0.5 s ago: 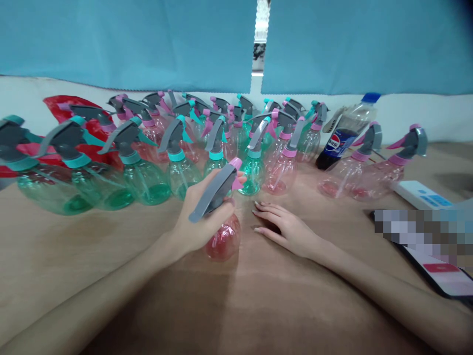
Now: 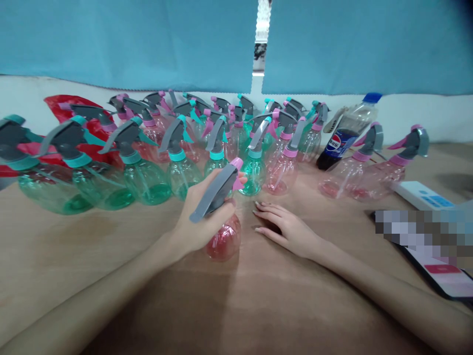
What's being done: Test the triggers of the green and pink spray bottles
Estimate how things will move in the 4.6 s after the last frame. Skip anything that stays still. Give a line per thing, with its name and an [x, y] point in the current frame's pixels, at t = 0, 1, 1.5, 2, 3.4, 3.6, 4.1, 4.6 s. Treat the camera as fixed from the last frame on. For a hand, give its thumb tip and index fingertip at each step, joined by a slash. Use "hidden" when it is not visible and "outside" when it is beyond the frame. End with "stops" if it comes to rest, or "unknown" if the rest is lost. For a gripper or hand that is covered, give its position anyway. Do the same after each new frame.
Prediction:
left hand: [231, 202]/[246, 176] [229, 202]/[236, 191] unknown

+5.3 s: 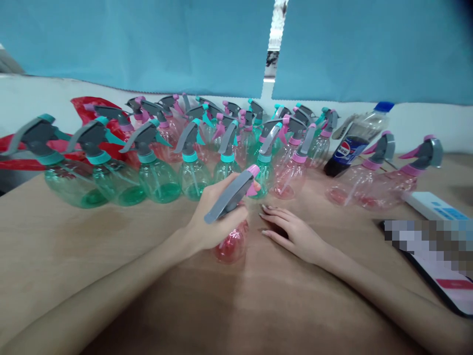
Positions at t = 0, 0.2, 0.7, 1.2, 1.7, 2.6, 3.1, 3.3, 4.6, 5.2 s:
left hand: [241, 208]/[258, 191] [243, 208]/[259, 188] [241, 211]/[260, 186] [243, 207]/[256, 190] [244, 207]/[260, 185] [243, 205]/[252, 195] [244, 207]/[246, 202] [244, 207]/[247, 202] [246, 207]/[259, 190] [245, 207]/[247, 205]

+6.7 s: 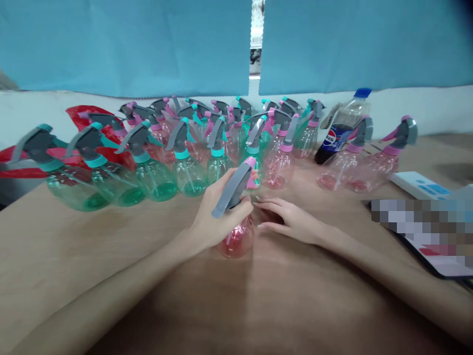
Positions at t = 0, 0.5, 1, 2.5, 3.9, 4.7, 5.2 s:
pink spray bottle with grey head: [236, 214] [284, 209] [327, 194] [312, 157] stops
pink spray bottle with grey head: [347, 159] [347, 159] [347, 159] [347, 159] [355, 177] [241, 205] [216, 204]
left hand: [245, 203]/[255, 183] [307, 197]/[305, 177] [350, 201]/[327, 159] [304, 197]/[304, 192] [353, 182]/[337, 170] [250, 185]/[253, 168] [227, 190]/[235, 176]
right hand: [262, 228]/[254, 207] [290, 246]/[288, 197] [324, 210]/[321, 187] [322, 161]/[327, 151] [349, 178]/[361, 173] [232, 245]/[243, 202] [256, 237]/[251, 208]

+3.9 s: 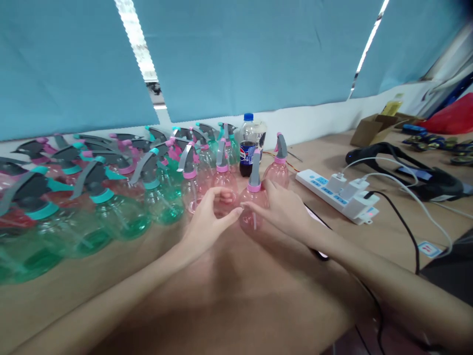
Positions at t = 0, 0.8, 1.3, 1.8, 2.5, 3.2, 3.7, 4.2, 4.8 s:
pink spray bottle with grey head: [253, 197] [121, 272] [74, 288] [75, 288] [83, 284] [82, 284] [81, 283] [73, 286] [73, 287]
left hand: [241, 208]/[232, 197] [122, 247]/[126, 225] [86, 265]/[101, 241] [84, 265]/[91, 259] [91, 264]/[107, 229] [92, 263]/[104, 222] [91, 263]/[102, 220] [80, 264]/[85, 255] [83, 265]/[89, 254]
right hand: [246, 201]/[259, 192] [96, 341]/[135, 261] [169, 293]/[169, 254] [179, 278]/[173, 252] [180, 277]/[173, 252] [180, 273]/[176, 251] [182, 273]/[177, 252] unknown

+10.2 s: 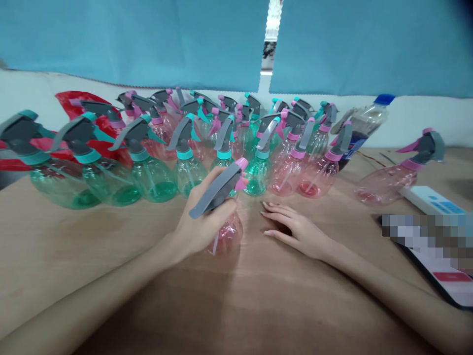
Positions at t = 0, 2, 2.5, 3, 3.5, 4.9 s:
left hand: [232, 199]/[242, 180] [233, 199]/[240, 185] [233, 200]/[242, 181] [234, 199]/[238, 194] [234, 198]/[235, 194] [237, 200]/[243, 188]

